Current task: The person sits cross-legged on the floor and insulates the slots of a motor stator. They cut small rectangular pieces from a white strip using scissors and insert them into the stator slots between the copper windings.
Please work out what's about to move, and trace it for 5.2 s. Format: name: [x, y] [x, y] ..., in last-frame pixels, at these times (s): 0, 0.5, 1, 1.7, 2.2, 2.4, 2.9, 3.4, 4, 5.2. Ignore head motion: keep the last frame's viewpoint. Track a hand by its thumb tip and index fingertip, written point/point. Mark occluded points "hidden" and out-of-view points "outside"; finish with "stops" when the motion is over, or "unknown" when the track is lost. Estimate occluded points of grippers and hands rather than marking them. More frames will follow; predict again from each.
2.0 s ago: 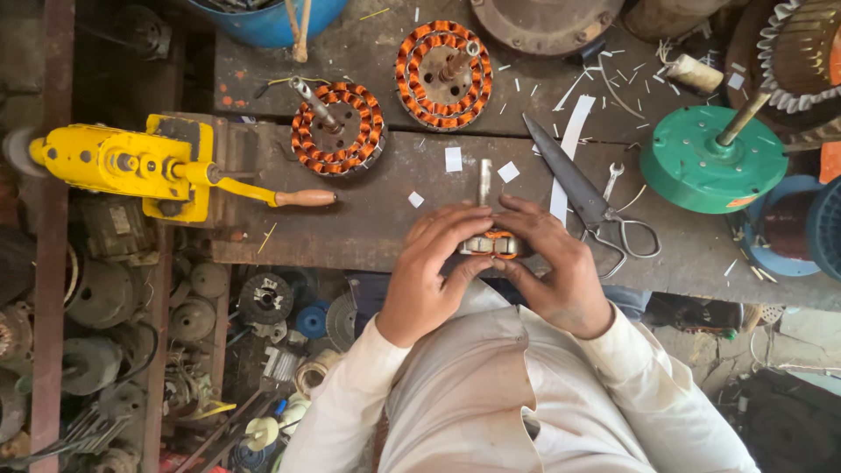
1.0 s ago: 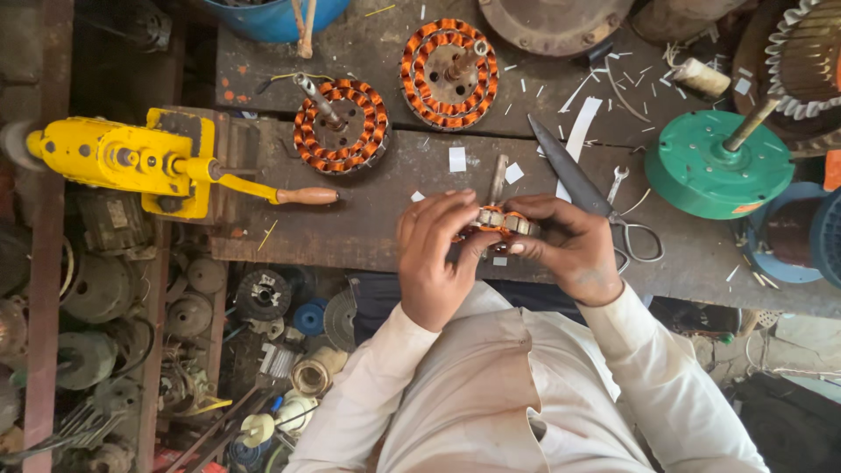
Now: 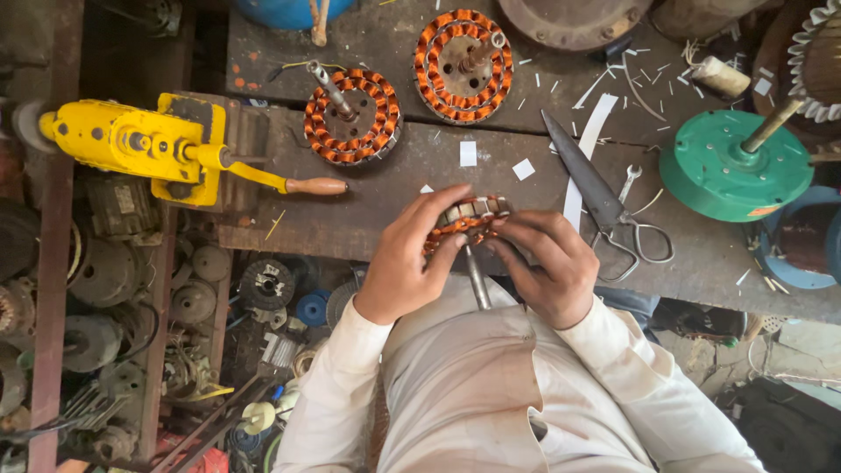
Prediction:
copper-wound stator with shaft: [467, 221] [476, 222] [483, 226] [482, 216] [486, 220] [484, 214] [476, 196] [471, 189] stops
large metal scissors: [603, 204] [603, 204] [603, 204] [603, 204] [603, 204] [603, 204] [603, 204] [612, 205] [690, 278] [600, 263]
long white insulation strip: [582, 155] [582, 155] [582, 155] [582, 155] [582, 155] [582, 155] [582, 155] [582, 155] [665, 150] [652, 140]
left hand: [457, 237]/[464, 189] [471, 234]/[479, 185] [469, 242]/[485, 186] [481, 233]/[471, 225] [478, 230]/[477, 224] [471, 201]/[468, 189] [463, 171]/[463, 143] [564, 274]/[602, 243] [600, 198]/[603, 183] [579, 174]/[581, 156]
right hand: [492, 242]/[500, 222] [494, 243]/[501, 223] [515, 245]/[504, 232] [503, 239]/[508, 230] [507, 236]/[510, 225] [529, 235]/[535, 214] [638, 253]/[651, 219] [619, 252]/[641, 206] [686, 314]/[630, 275] [578, 323]/[573, 277]

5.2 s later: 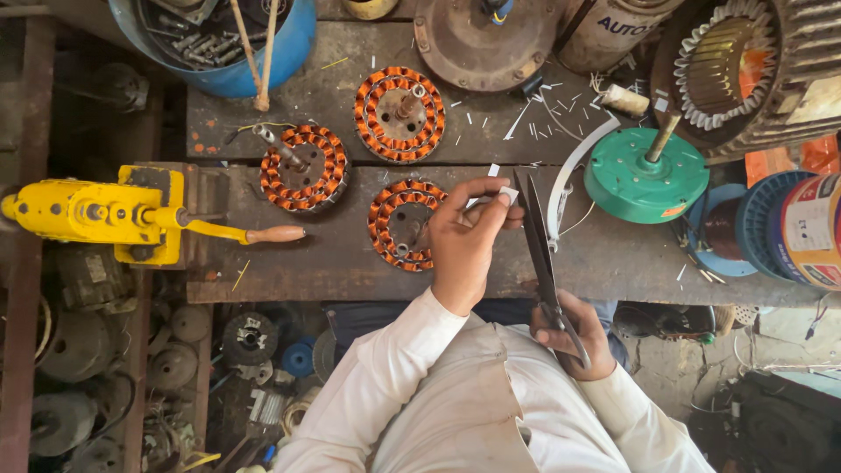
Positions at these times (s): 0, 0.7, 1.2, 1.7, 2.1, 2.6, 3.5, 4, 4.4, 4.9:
large metal scissors: [545, 279] [540, 275] [541, 280] [538, 274] [541, 275] [541, 286] [543, 247] [493, 211] stops
small white insulation piece: [507, 194] [511, 196] [506, 199] [511, 194] [510, 199] [519, 205] [505, 304] [483, 292] [494, 288] [503, 300]
left hand: [503, 201]/[503, 185] [507, 204]/[504, 188] [501, 203]/[504, 185] [504, 204]/[502, 188] [503, 204]/[503, 188] [512, 215]/[509, 194] [497, 310]/[503, 296] [474, 300]/[475, 289] [483, 300]/[486, 288] [494, 300]/[492, 295]
right hand: [538, 339]/[530, 295] [525, 331]/[522, 282] [529, 337]/[523, 287] [525, 332]/[520, 282] [528, 330]/[522, 284] [528, 343]/[523, 288] [561, 279]/[587, 247] [515, 301]/[515, 272] [503, 294]/[505, 285] [505, 306]/[515, 291]

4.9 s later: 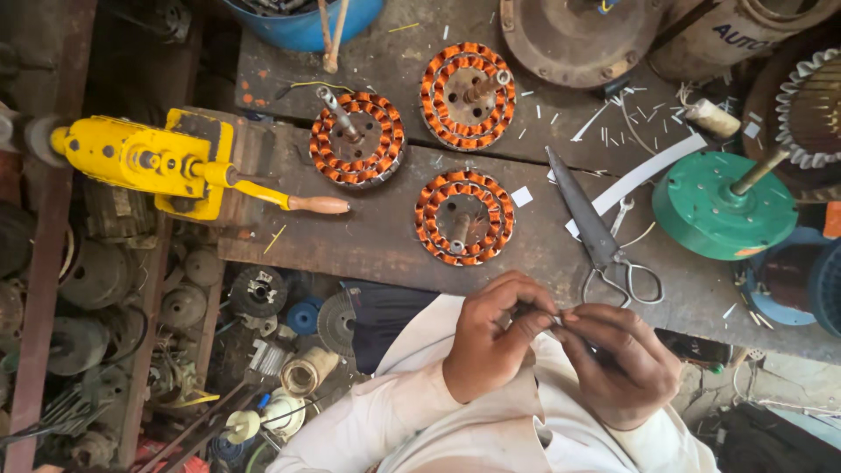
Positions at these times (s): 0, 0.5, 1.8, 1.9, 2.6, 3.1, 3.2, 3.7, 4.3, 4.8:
copper-wound stator with shaft: [464, 217] [464, 217] [464, 217] [464, 217] [464, 217] [489, 217] [493, 223] [492, 244] stops
small white insulation piece: [557, 319] [574, 339] [553, 332] [554, 337] [516, 195] [550, 197] [552, 205] [539, 240] [519, 237] hidden
left hand: [547, 317]/[546, 312] [560, 337]/[567, 320] [532, 324]/[537, 320] [534, 327]/[539, 322] [387, 184]/[392, 170] [465, 234]/[447, 186] [477, 244]/[463, 199] [503, 259]/[487, 222] [496, 251]/[493, 243] [491, 252]/[494, 247]
right hand: [556, 325]/[575, 314] [574, 343]/[590, 337] [561, 337]/[569, 323] [559, 334]/[568, 322] [521, 189]/[530, 176] [549, 200]/[549, 192] [554, 211]/[555, 203] [543, 244]/[557, 236] [517, 250]/[523, 248] [519, 257]/[528, 254]

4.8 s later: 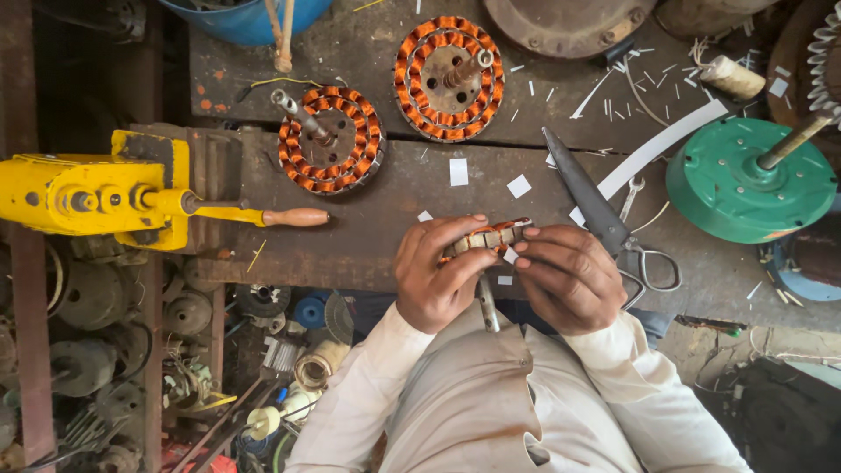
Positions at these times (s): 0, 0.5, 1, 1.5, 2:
copper-wound stator with shaft: [481, 240] [489, 239] [491, 241] [495, 241] [497, 233]
left hand: [486, 252]/[487, 251] [486, 252]/[493, 252] [493, 258]/[495, 254] [503, 262]/[495, 256] [499, 256]/[489, 259]
right hand: [516, 256]/[525, 257] [519, 258]/[525, 258] [521, 263]/[525, 261] [525, 267]/[522, 259] [535, 273]/[521, 247]

